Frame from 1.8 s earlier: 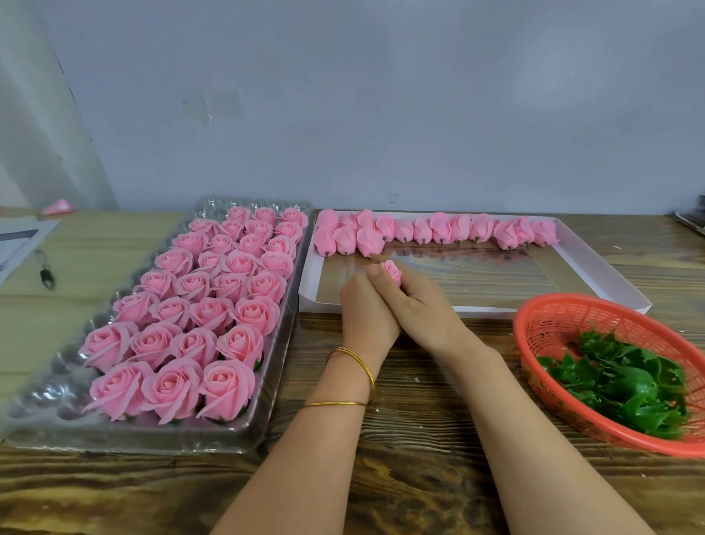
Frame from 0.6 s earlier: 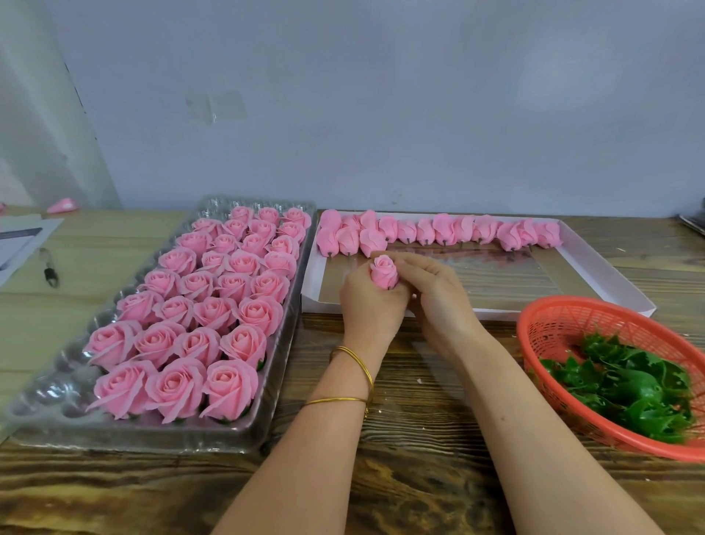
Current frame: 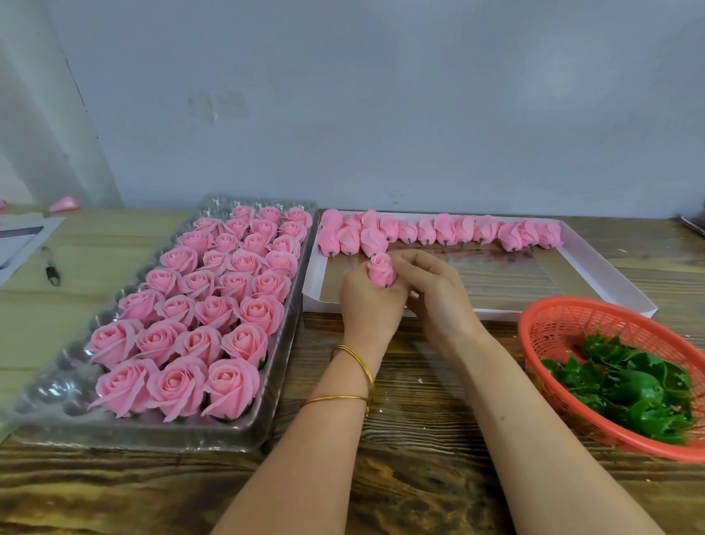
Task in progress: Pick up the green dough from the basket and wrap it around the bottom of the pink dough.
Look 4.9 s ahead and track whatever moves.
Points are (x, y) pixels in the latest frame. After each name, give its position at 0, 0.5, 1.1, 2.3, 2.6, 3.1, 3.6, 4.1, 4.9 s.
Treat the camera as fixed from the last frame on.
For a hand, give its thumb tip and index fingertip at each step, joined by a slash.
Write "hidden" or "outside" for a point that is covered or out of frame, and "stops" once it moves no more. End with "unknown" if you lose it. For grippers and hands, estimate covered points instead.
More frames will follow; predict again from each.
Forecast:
pink rose: (381, 270) (387, 272) (392, 275) (399, 279) (392, 284) (399, 275) (412, 287) (415, 297) (410, 282)
left hand: (400, 273)/(403, 273) (409, 271)/(410, 280) (408, 284)/(410, 287) (416, 276)/(420, 278) (404, 278)/(413, 290) (399, 272)/(408, 290) (434, 308)/(437, 300) (437, 321)/(441, 305) (429, 294)/(435, 291)
right hand: (388, 263)/(378, 263) (392, 257)/(393, 270) (394, 268)/(398, 274) (402, 250)/(385, 259) (386, 258)/(381, 286) (373, 268)/(365, 261) (413, 246)/(399, 240) (399, 267)/(383, 290) (371, 291)/(365, 265)

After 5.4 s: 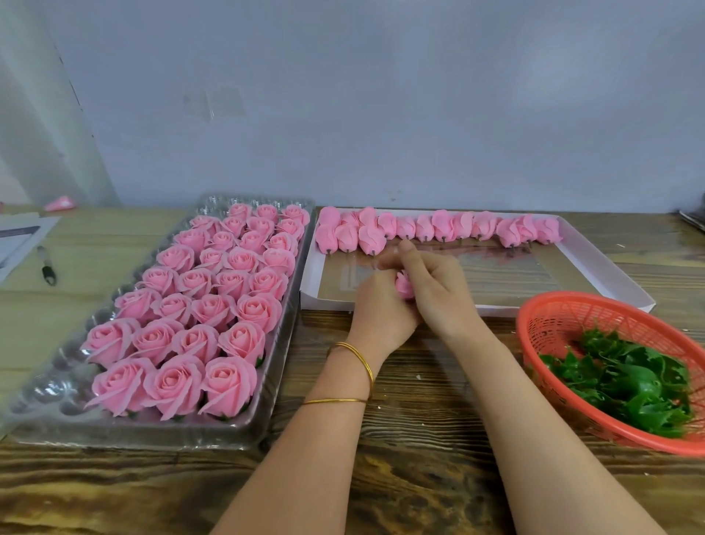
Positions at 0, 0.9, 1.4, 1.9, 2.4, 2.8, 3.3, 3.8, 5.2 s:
pink rose: (404, 285) (400, 273) (399, 267) (404, 281) (403, 281) (397, 284) (399, 275) (401, 275) hidden
left hand: (414, 286)/(418, 294) (408, 268)/(414, 286) (411, 279)/(414, 288) (429, 296)/(427, 278) (429, 294)/(425, 280) (411, 274)/(417, 291) (410, 275)/(416, 286) (410, 266)/(417, 281) (402, 280)/(405, 284)
right hand: (402, 242)/(375, 264) (373, 262)/(374, 251) (380, 265)/(377, 264) (402, 252)/(388, 269) (395, 251)/(383, 273) (381, 265)/(386, 281) (371, 280)/(373, 271) (371, 258)/(365, 260) (395, 260)/(403, 295)

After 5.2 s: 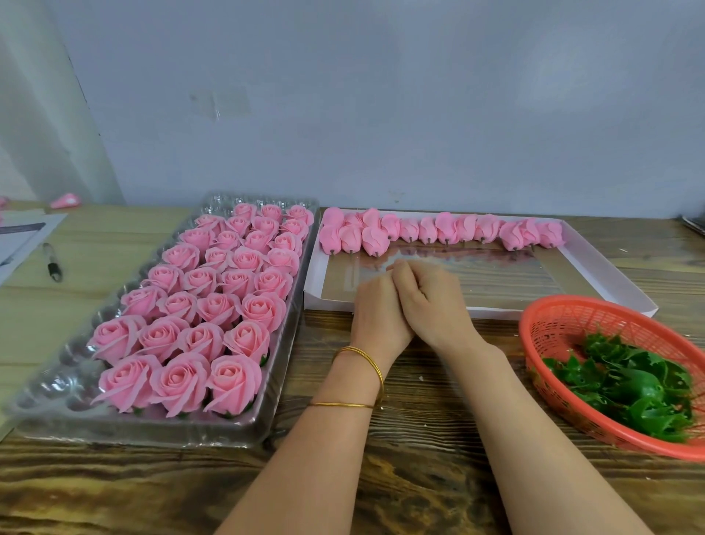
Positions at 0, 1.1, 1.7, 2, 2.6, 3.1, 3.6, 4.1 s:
pink rose: hidden (382, 267) (383, 261) (388, 267) (395, 262) (398, 275) (395, 276) (394, 279)
left hand: (406, 282)/(409, 286) (408, 272)/(411, 265) (422, 268)/(404, 277) (426, 280)/(411, 277) (428, 264)/(396, 227) (411, 275)/(413, 250) (411, 271)/(408, 256) (401, 270)/(404, 261)
right hand: (399, 262)/(407, 297) (417, 259)/(398, 253) (396, 294)/(385, 280) (393, 301)/(377, 278) (394, 281)/(384, 256) (412, 292)/(387, 262) (412, 288)/(401, 262) (409, 289)/(408, 270)

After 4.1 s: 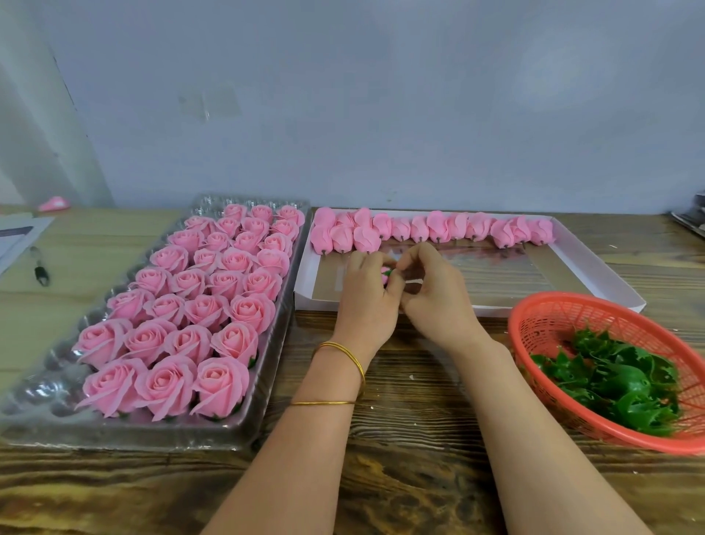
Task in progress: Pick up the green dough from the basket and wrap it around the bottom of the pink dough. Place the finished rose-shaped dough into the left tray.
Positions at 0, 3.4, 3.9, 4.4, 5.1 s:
pink rose: (384, 278) hidden hidden hidden (63, 385)
right hand: (399, 288)/(398, 268) (403, 284)/(401, 251) stops

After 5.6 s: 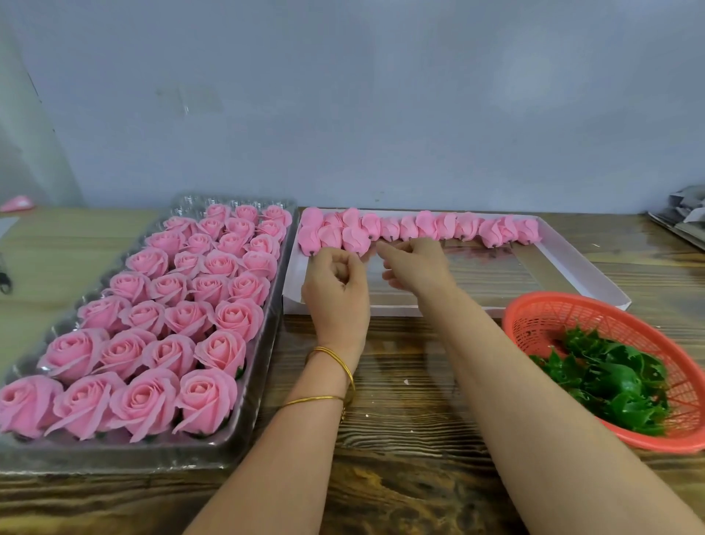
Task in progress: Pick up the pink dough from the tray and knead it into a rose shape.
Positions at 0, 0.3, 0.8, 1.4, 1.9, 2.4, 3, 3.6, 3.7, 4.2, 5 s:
pink rose: (356, 239) (356, 239) (354, 235) (354, 234) (368, 235) (375, 239) (371, 254) (369, 265) (370, 266) (385, 277) (379, 272)
left hand: (352, 256)/(357, 264) (350, 256)/(355, 264) (352, 258)/(355, 266) (348, 256)/(353, 264) (343, 257)/(349, 265) (365, 247)/(346, 243) (405, 265)/(399, 259) (406, 272)/(401, 258) (410, 269)/(396, 261) (416, 281)/(416, 276) (416, 266)/(407, 275)
right hand: (377, 247)/(384, 264) (359, 234)/(375, 243) (350, 237)/(363, 245) (355, 246)/(358, 248) (362, 236)/(378, 249) (366, 248)/(383, 248) (373, 276)/(368, 256) (393, 296)/(379, 260) (402, 275)/(390, 250) (377, 269)/(381, 255) (413, 274)/(395, 261)

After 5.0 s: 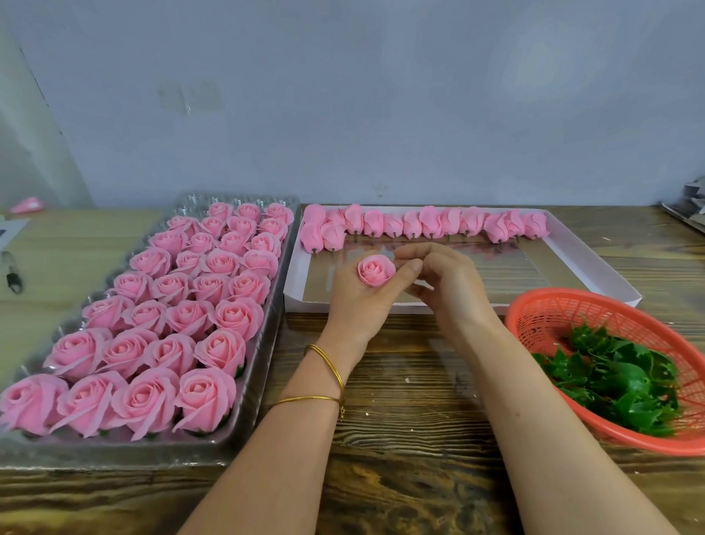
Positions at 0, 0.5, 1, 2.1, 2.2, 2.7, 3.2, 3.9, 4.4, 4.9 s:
pink rose: (376, 270) (370, 265) (367, 271) (367, 268) (369, 270) (366, 270) (370, 273) (369, 279) (369, 281) (356, 268)
left hand: (417, 264)/(408, 272) (402, 247)/(409, 254) (408, 261)/(400, 275) (399, 256)/(410, 262) (401, 259)/(409, 264) (397, 252)/(400, 266) (405, 261)/(411, 273) (398, 260)/(396, 283) (399, 260)/(386, 289) (382, 241)/(392, 263)
right hand: (414, 271)/(395, 258) (367, 305)/(378, 256) (372, 308)/(377, 258) (362, 306)/(374, 253) (364, 304)/(378, 251) (366, 306)/(371, 252) (369, 304)/(380, 247) (369, 268)/(377, 251) (367, 273)/(375, 252) (367, 309)/(370, 277)

